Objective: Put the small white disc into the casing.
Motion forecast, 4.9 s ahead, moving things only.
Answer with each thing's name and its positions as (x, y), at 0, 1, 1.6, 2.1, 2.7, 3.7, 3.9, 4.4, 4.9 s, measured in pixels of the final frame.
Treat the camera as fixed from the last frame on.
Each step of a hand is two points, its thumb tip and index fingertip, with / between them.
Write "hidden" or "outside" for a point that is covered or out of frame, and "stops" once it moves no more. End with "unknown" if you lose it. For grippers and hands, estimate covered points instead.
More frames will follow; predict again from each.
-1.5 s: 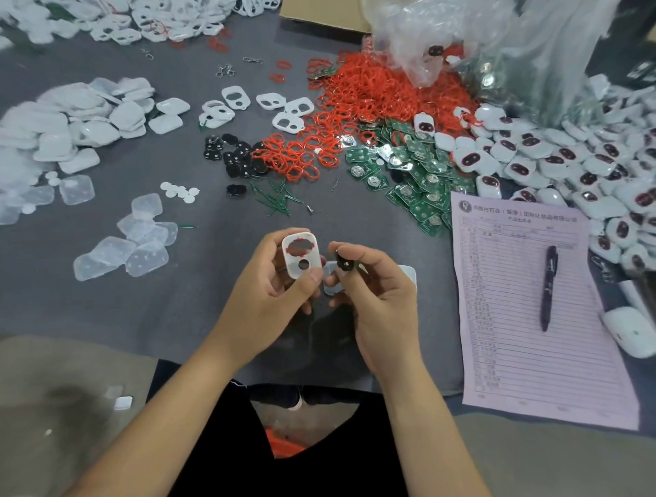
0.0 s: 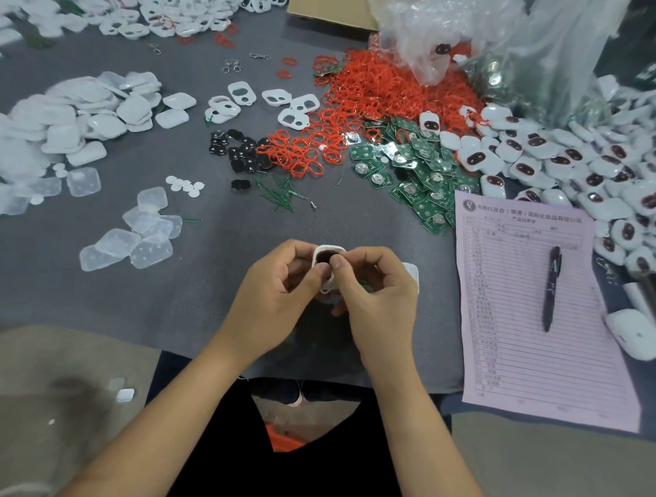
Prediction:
white plastic casing with holes: (329, 266) (271, 241) (304, 255) (308, 259) (310, 262) stops
black oval insert: (326, 257) (269, 232) (298, 247) (299, 258) (300, 262) stops
left hand: (326, 265)/(333, 253) (262, 237)/(277, 225) (296, 252)/(305, 242) (312, 264)/(313, 258) (309, 271)/(319, 258) (312, 268)/(319, 261) (311, 269)/(321, 258) (302, 262)/(318, 256) (300, 262)/(321, 254)
right hand: (338, 261)/(343, 263) (301, 274)/(302, 260) (346, 261)/(344, 256) (330, 261)/(329, 260) (325, 261)/(326, 263) (325, 258)/(319, 263) (326, 256)/(321, 262) (329, 257)/(321, 257) (322, 258)/(313, 259)

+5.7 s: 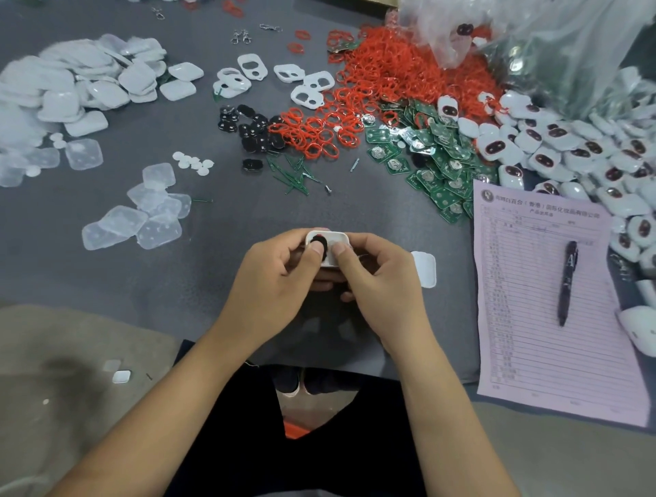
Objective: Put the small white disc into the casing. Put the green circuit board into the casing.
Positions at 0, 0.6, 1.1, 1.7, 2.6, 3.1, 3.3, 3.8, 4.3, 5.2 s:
white plastic casing with holes: (327, 248) (317, 235) (317, 235) (320, 237) (331, 242) (333, 243) (333, 245) (333, 244) (329, 245) (331, 250)
black oval insert: (319, 246) (308, 235) (308, 234) (310, 236) (320, 241) stops
translucent plastic liner: hidden (346, 258) (359, 255) (389, 253) (330, 240) (331, 243) (331, 245) (332, 243) (329, 245) (332, 249)
left hand: (316, 244)/(336, 237) (300, 224)/(328, 233) (293, 217)/(327, 231) (295, 218)/(329, 232) (304, 233)/(340, 229) (308, 235)/(341, 231) (310, 236)/(345, 233) (319, 245)/(344, 236) (321, 246)/(342, 236) (332, 246)/(341, 242)
right hand: (340, 244)/(332, 241) (371, 248)/(372, 241) (363, 262)/(367, 259) (383, 250)/(387, 249) (349, 234)/(346, 234) (342, 234)/(343, 234) (338, 234)/(340, 239) (336, 239)/(353, 229) (355, 235)/(348, 232) (403, 234)/(391, 226)

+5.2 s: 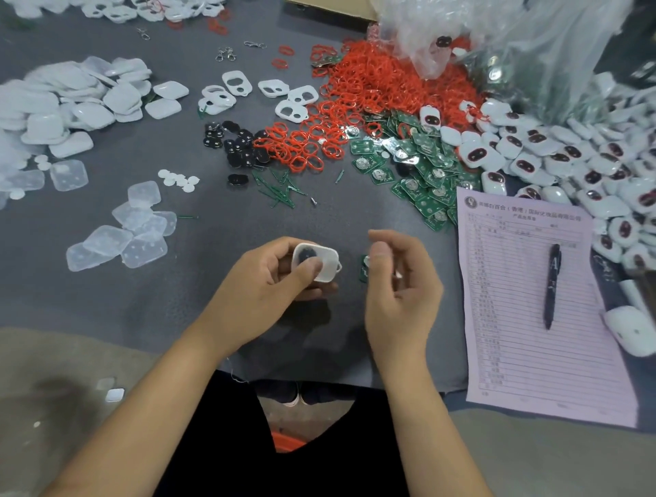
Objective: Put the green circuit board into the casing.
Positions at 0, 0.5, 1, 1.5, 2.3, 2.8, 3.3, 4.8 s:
green circuit board: (366, 268) (374, 267) (360, 242) (318, 254) (315, 254) (312, 254) (315, 260) (314, 260)
left hand: (315, 259)/(325, 254) (294, 239)/(321, 242) (292, 245)/(316, 239) (296, 248)/(325, 241) (295, 245)/(329, 238) (290, 245)/(323, 237) (295, 253)/(326, 242) (300, 263)/(325, 249)
right hand: (384, 245)/(373, 238) (364, 267)/(381, 255) (369, 243)/(370, 225) (322, 255)/(332, 237) (320, 253)/(325, 236) (317, 255)/(331, 225) (332, 249)/(325, 244) (330, 264)/(323, 242)

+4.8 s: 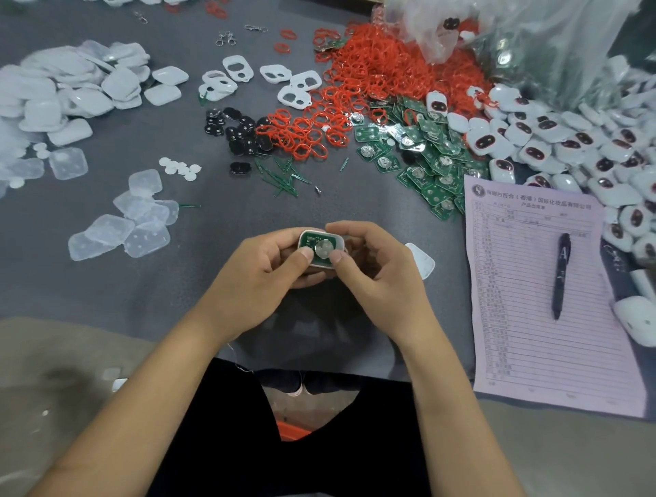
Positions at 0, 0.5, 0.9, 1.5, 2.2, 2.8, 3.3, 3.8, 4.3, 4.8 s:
white plastic casing with holes: (321, 249) (321, 248) (323, 250) (319, 244) (324, 249) (336, 248) (371, 240) stops
green circuit board: (320, 249) (320, 248) (323, 250) (319, 243) (322, 247) (335, 248) (371, 242) stops
white casing lid: (420, 260) (420, 260) (420, 260) (420, 260) (420, 260) (420, 260) (439, 254) (437, 233) (435, 239) (446, 243)
left hand: (305, 252)/(330, 238) (305, 252)/(329, 235) (312, 252)/(334, 235) (311, 252)/(326, 228) (315, 248)/(331, 236) (337, 244)/(347, 236) (368, 235)/(373, 231) stops
right hand: (336, 253)/(329, 231) (334, 250)/(328, 232) (335, 248)/(327, 237) (328, 249)/(340, 233) (332, 255)/(330, 239) (459, 250)/(453, 236) (431, 253)/(423, 249) (428, 234)/(419, 213) (429, 242)/(419, 217) (432, 232)/(430, 226)

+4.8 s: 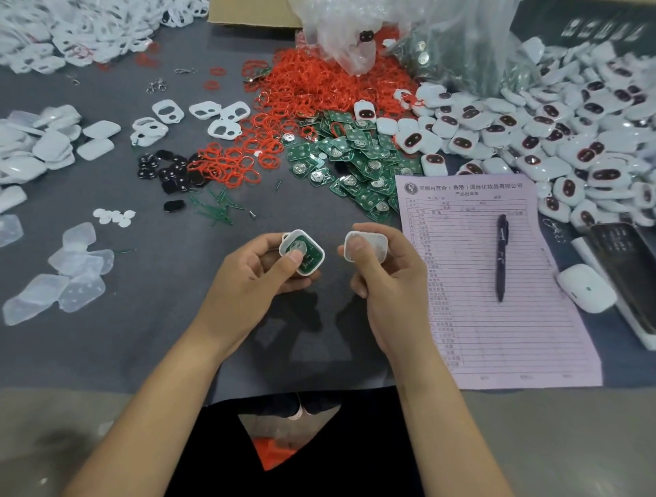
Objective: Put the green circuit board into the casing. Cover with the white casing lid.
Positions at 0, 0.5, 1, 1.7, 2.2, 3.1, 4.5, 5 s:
white plastic casing with holes: (301, 253) (305, 256) (305, 254) (292, 255) (280, 253) stops
green circuit board: (302, 254) (306, 257) (306, 255) (292, 255) (280, 253) hidden hidden hidden
white casing lid: (366, 247) (378, 248) (362, 256) (343, 266) (321, 232) (282, 254) (283, 252) (279, 250)
left hand: (297, 251)/(305, 241) (301, 254)/(310, 244) (294, 245)/(309, 240) (294, 256)/(294, 237) (282, 249)/(289, 242) (236, 224)/(296, 233) (274, 248)/(286, 249) (271, 249)/(277, 244)
right hand: (354, 238)/(353, 232) (373, 236)/(353, 224) (361, 240)/(357, 231) (326, 279)/(350, 244) (318, 246)/(329, 224) (280, 266)/(281, 233) (299, 236)/(292, 245) (287, 256)/(288, 248)

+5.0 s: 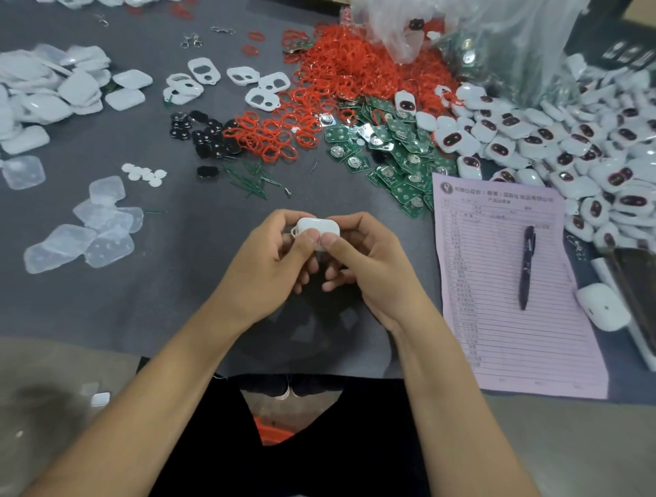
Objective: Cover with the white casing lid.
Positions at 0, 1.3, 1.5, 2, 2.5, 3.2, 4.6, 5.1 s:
white plastic casing with holes: (317, 234) (318, 227) (317, 239) (328, 234) (330, 244) (315, 247) (485, 266) hidden
black oval insert: hidden hidden hidden (340, 227) (330, 234) (316, 240) (483, 260) hidden
left hand: (311, 230)/(315, 225) (307, 228)/(316, 216) (310, 234)/(310, 232) (304, 253)/(321, 215) (318, 245)/(322, 240) (305, 240)/(313, 237) (461, 212)/(473, 242) (437, 215)/(458, 240)
right hand: (325, 239)/(326, 231) (334, 234)/(331, 219) (336, 239)/(331, 223) (341, 232)/(339, 214) (343, 235)/(334, 222) (328, 247)/(318, 222) (503, 264)/(482, 254) (577, 218)/(606, 193)

